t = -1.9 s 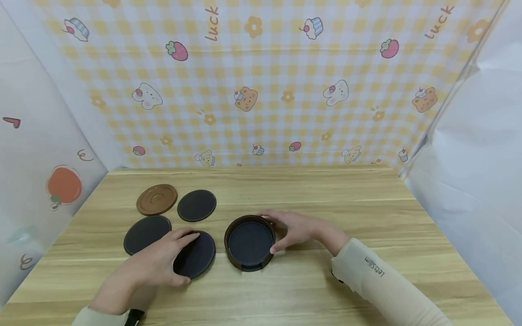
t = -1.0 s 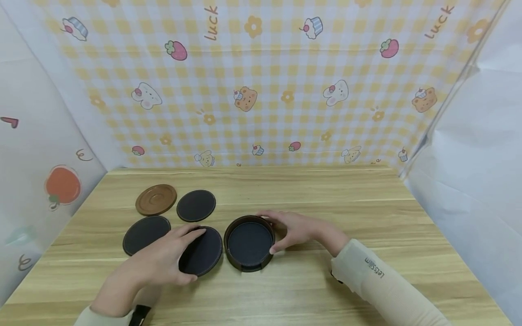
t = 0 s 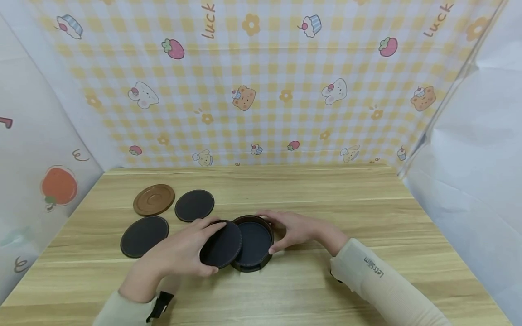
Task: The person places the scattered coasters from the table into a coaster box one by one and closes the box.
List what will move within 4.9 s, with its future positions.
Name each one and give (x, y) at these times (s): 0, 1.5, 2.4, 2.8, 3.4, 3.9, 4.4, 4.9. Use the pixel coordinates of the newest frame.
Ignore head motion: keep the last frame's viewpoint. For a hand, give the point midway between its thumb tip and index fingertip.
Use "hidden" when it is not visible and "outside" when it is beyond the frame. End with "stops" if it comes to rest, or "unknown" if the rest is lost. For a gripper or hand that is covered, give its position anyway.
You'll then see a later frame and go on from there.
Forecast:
black round coaster: (220, 244) (248, 237) (249, 238) (248, 242) stops
left hand: (218, 247) (246, 239) (248, 241) (244, 239) (200, 214) (191, 205) (196, 203) (198, 206)

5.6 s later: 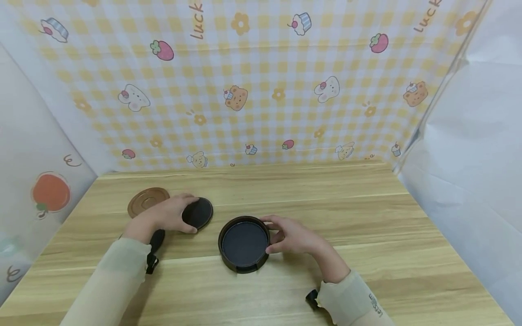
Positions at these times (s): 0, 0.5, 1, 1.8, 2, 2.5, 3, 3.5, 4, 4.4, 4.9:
black round coaster: (196, 214) (198, 218) (207, 219) (231, 228) (235, 233) (245, 237) (249, 239) (248, 242) stops
left hand: (193, 215) (195, 219) (206, 220) (229, 229) (233, 234) (243, 240) (248, 242) (247, 241) (235, 238) (215, 234) (181, 235)

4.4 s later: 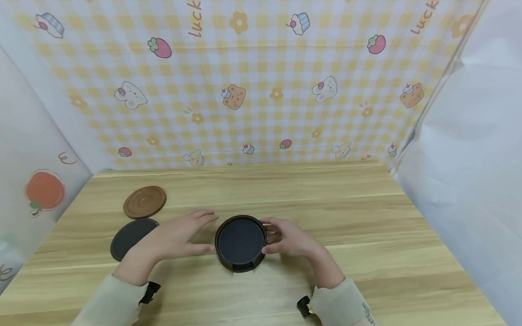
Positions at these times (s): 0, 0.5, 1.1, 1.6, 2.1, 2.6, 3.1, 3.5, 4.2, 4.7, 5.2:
black round coaster: (134, 239) (134, 239) (134, 239) (134, 239) (138, 239) (137, 241) (137, 244) (141, 244) (154, 243) (165, 241) (176, 240)
left hand: (212, 233) (178, 234) (145, 236) (137, 238) (137, 241) (135, 242) (136, 245) (139, 246) (152, 245) (163, 245) (175, 243)

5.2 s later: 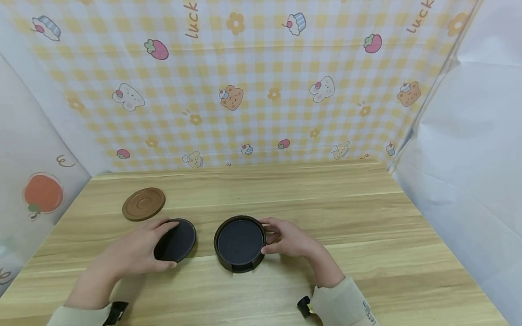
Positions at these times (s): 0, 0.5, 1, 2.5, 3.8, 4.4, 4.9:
black round coaster: (175, 241) (192, 235) (211, 230) (243, 238) (240, 241) stops
left hand: (174, 244) (190, 237) (209, 234) (242, 242) (200, 233) (166, 223) (146, 213)

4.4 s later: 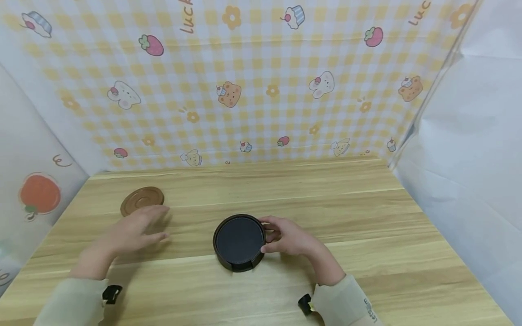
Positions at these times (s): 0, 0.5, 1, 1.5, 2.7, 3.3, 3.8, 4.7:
brown wooden round lid: (143, 202) (143, 202) (143, 202) (145, 203) (146, 215) (147, 219) (153, 226) (179, 227)
left hand: (164, 223) (144, 212) (141, 207) (144, 206) (144, 217) (148, 222) (157, 228) (183, 228)

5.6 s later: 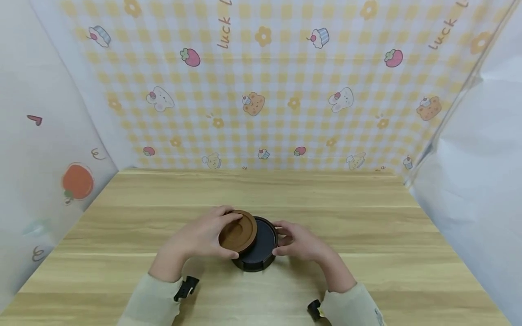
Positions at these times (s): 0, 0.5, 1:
brown wooden round lid: (237, 231) (249, 238) (254, 239)
left hand: (237, 237) (249, 243) (254, 245)

